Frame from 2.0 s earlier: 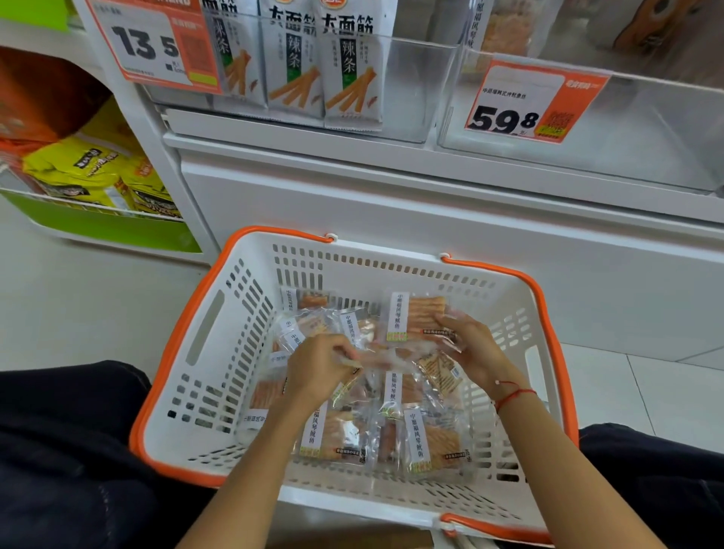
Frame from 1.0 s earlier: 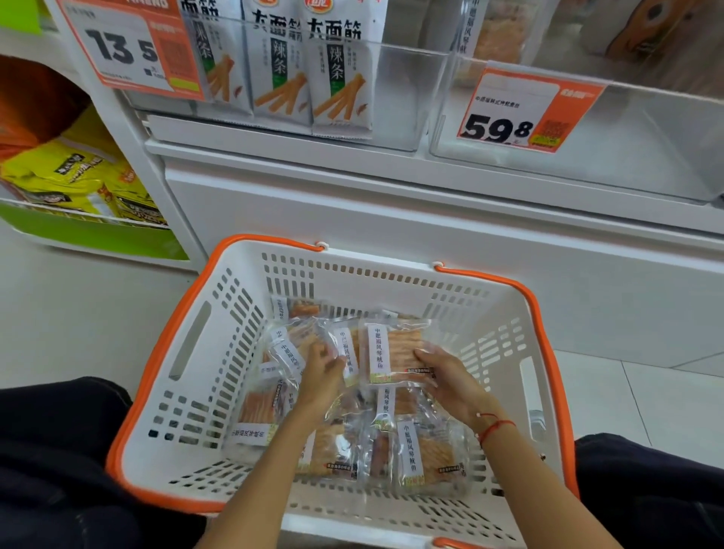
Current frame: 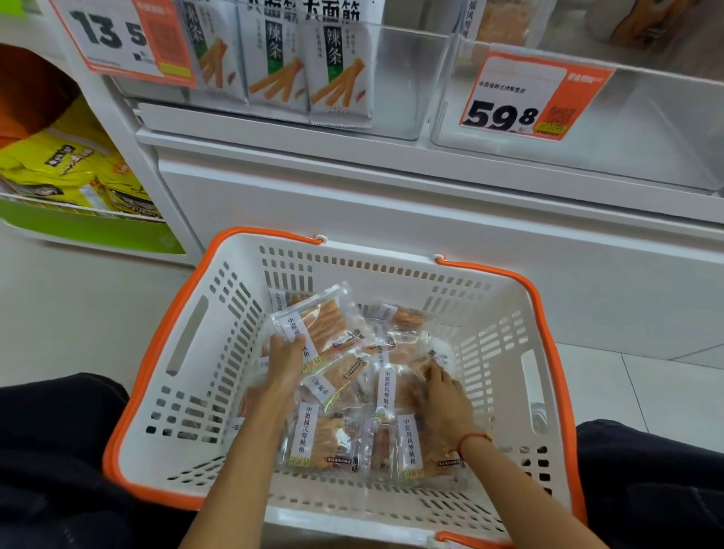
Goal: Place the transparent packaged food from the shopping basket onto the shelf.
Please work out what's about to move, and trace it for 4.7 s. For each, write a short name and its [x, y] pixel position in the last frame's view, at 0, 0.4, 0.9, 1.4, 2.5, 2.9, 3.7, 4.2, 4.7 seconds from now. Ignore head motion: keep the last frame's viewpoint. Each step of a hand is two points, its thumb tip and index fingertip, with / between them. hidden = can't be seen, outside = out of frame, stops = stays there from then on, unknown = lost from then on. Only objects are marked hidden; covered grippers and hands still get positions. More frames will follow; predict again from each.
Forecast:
clear snack packets with white labels: [320, 326] [309, 328] [347, 335] [331, 335] [380, 346] [397, 320] [544, 52] outside [487, 63]
left hand: [299, 338]/[289, 336] [290, 343]/[284, 338] [327, 326]/[331, 333] [312, 344]/[315, 344] [347, 345]/[343, 326] [380, 315]/[371, 301] [537, 38]/outside outside outside
right hand: [420, 389]/[434, 365] [438, 334]/[422, 332] [370, 325]/[376, 313] [425, 428]/[420, 400] [380, 323]/[427, 327] [395, 294]/[421, 318] [663, 33]/outside outside [526, 46]/[553, 6]

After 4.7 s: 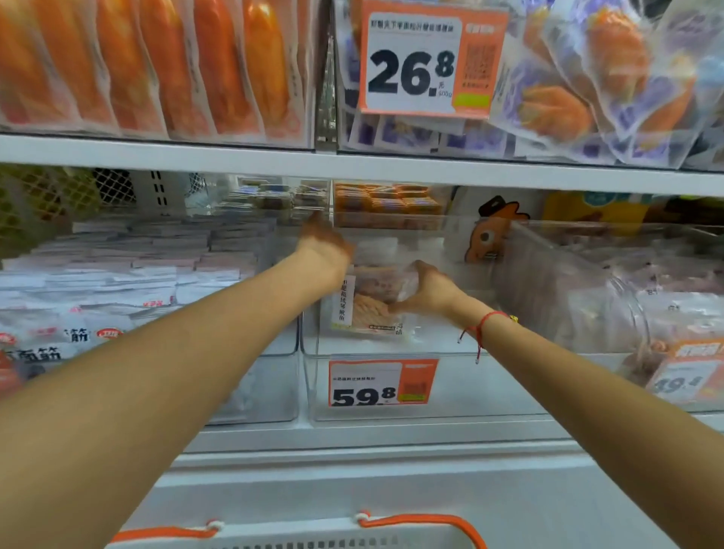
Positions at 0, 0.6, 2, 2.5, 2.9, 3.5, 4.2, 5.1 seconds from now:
clear snack packets with white labels: [371, 300] [372, 301] [386, 311] [356, 314] stops
left hand: [338, 268]/[335, 249] [343, 305]/[365, 296] [374, 297]/[385, 287] outside/[269, 543] outside outside outside outside
right hand: [385, 306]/[400, 274] [378, 305]/[413, 235] [409, 307]/[407, 306] outside outside outside outside outside

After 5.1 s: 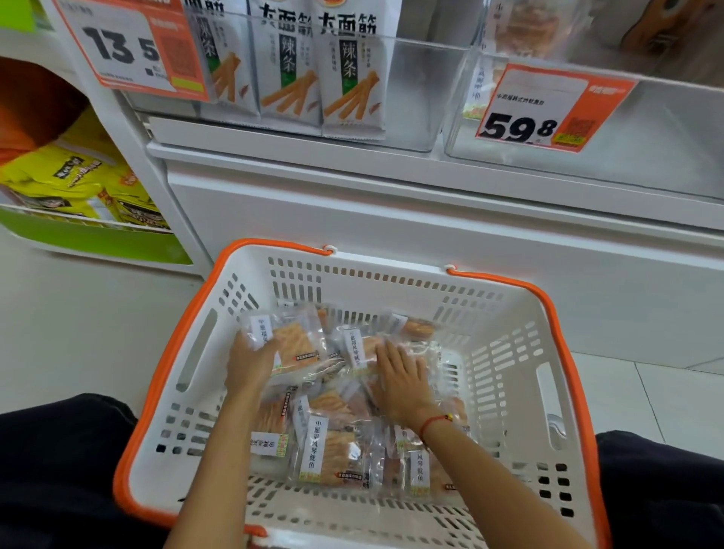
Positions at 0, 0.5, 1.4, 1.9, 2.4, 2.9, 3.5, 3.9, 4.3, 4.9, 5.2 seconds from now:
clear snack packets with white labels: [288, 342] [293, 343] [350, 346] [368, 325] [476, 232] outside [559, 43] [537, 71] [534, 70] [510, 79] [515, 75]
left hand: [284, 335]/[263, 329] [284, 333]/[281, 333] [316, 321]/[342, 334] [371, 306]/[353, 292] [462, 249]/[448, 225] outside [539, 76]/[512, 3] [514, 85]/[522, 5] [510, 90]/[510, 27] [510, 36]/outside [513, 43]/[524, 56]
right hand: [370, 375]/[381, 340] [381, 368]/[410, 371] [377, 317]/[377, 328] [382, 297]/[376, 319] [495, 247]/[486, 206] outside [565, 74]/[568, 34] [540, 105]/[537, 93] [536, 95]/[542, 80] [526, 74]/[568, 45] [539, 80]/[561, 54]

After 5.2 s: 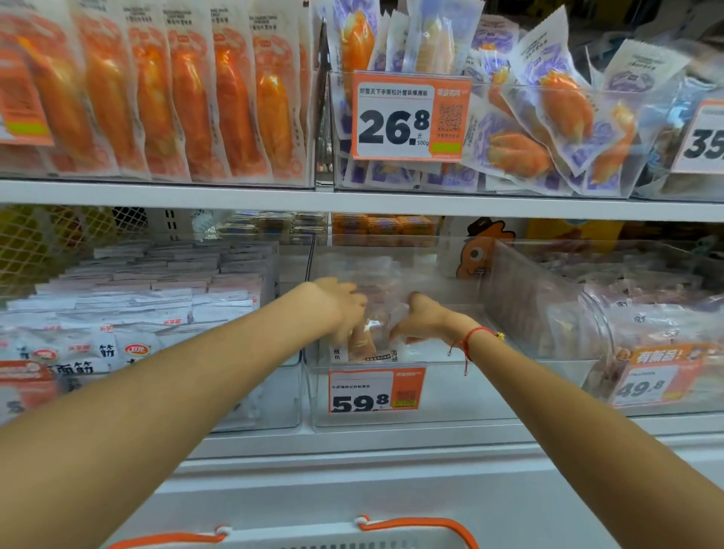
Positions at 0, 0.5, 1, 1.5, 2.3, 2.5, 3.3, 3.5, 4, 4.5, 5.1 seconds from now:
left hand: [348, 330]/[365, 329] [341, 345]/[365, 321] [348, 338]/[354, 335] [308, 409]/[336, 400] outside outside outside outside outside outside outside
right hand: [384, 339]/[397, 315] [386, 326]/[374, 282] [396, 337]/[391, 282] [383, 394]/[373, 399] outside outside outside outside outside outside outside

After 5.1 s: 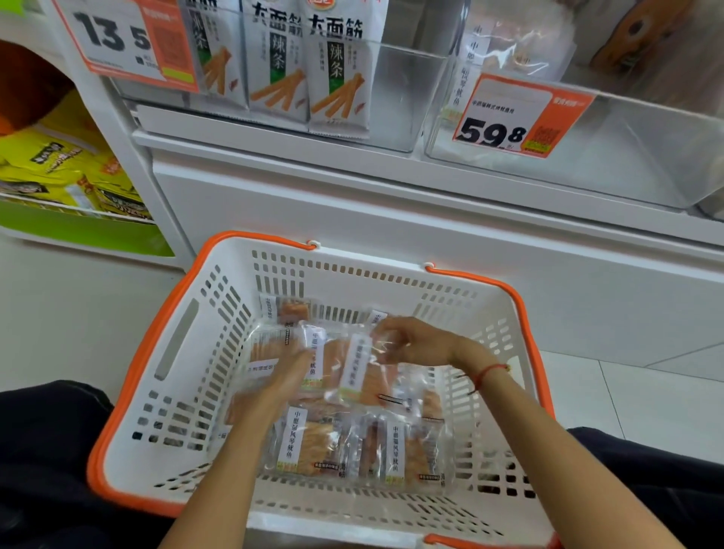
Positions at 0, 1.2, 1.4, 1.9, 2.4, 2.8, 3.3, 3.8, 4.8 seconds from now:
clear snack packets with white labels: [326, 358] [387, 252] [441, 174] outside [537, 59] [510, 72] [508, 73] [510, 83] [510, 83]
left hand: [312, 348]/[309, 344] [374, 237]/[332, 224] [419, 160]/[402, 131] outside [513, 68]/[486, 18] [484, 64]/[472, 26] [483, 64]/[485, 4] outside [277, 394]/[297, 382]
right hand: [379, 357]/[369, 342] [410, 247]/[405, 255] [466, 168]/[454, 166] outside [536, 91]/[568, 101] [528, 107]/[537, 90] [529, 102]/[526, 95] [597, 25]/outside [350, 413]/[349, 395]

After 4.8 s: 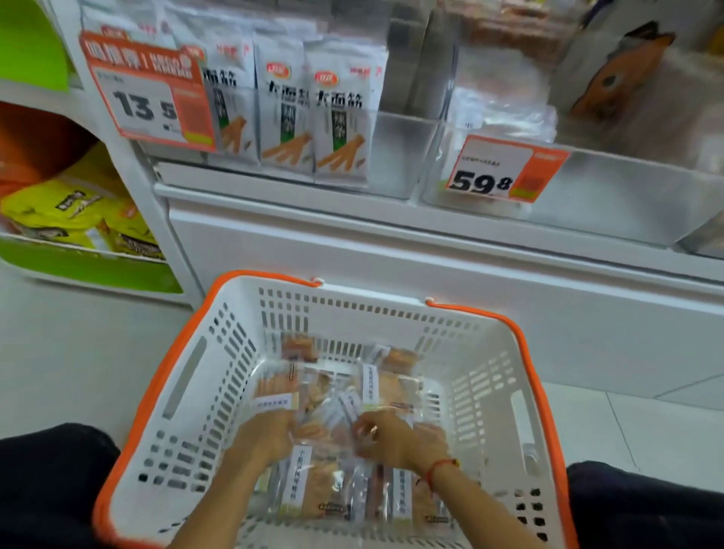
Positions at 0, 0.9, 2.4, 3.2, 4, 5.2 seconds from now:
clear snack packets with white labels: [345, 417] [347, 389] [357, 442] [373, 368] [588, 25] [504, 126]
left hand: [282, 433]/[301, 420] [320, 383]/[318, 370] [317, 444]/[318, 440] [362, 372]/[347, 351] [539, 53]/outside [475, 125]/[474, 96]
right hand: [355, 452]/[354, 433] [354, 401]/[355, 402] [371, 440]/[375, 426] [397, 378]/[399, 380] [628, 43]/outside [528, 150]/[539, 121]

